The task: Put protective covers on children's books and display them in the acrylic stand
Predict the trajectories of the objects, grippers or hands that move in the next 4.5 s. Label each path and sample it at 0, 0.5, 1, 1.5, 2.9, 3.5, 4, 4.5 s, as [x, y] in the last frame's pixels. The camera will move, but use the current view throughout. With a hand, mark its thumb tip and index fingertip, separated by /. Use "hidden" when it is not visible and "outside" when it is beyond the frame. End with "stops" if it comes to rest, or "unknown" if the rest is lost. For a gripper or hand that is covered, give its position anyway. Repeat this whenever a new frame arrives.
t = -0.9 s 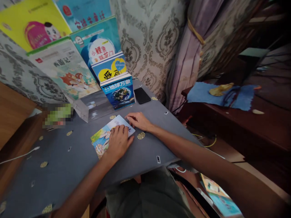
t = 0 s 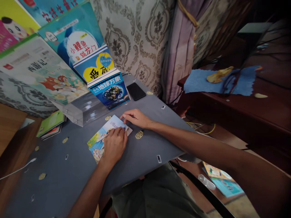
light blue children's book with a girl in a straw hat on the cover: [109, 137] [109, 137] [108, 138] [107, 138] [99, 144] [98, 146] stops
left hand: [125, 132]/[125, 131] [126, 133]/[125, 131] [127, 137]/[124, 134] [98, 153]/[101, 146] [103, 159]/[108, 157] [106, 161]/[109, 158] stops
right hand: [123, 115]/[122, 122] [122, 118]/[121, 124] [125, 133]/[126, 135] [128, 128]/[124, 129] [113, 151]/[106, 152] [111, 160]/[104, 164] [111, 157]/[105, 160] [111, 161]/[104, 164]

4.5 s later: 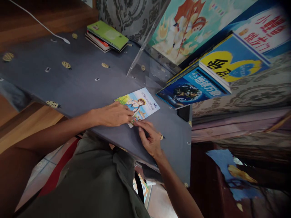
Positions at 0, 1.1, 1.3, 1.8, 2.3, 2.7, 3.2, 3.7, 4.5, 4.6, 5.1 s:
light blue children's book with a girl in a straw hat on the cover: [137, 106] [137, 107] [135, 109] [140, 113] [145, 107] [152, 105] [160, 103] [157, 104] [159, 99] [160, 98] [159, 92]
left hand: [129, 120]/[129, 121] [141, 98]/[139, 95] [141, 94]/[141, 92] [149, 93]/[142, 95] [148, 88]/[143, 89] [154, 84]/[149, 85] [154, 93]/[151, 77] [148, 95]/[148, 76] [145, 92]/[149, 87] [145, 91]/[149, 86] [141, 85]/[144, 79]
right hand: [139, 127]/[133, 123] [143, 110]/[149, 102] [142, 110]/[148, 101] [146, 110]/[152, 100] [158, 106]/[166, 97] [168, 106]/[162, 99] [168, 109]/[166, 100] [162, 111]/[161, 104] [170, 108]/[166, 105] [170, 108]/[167, 104] [168, 104]/[165, 102]

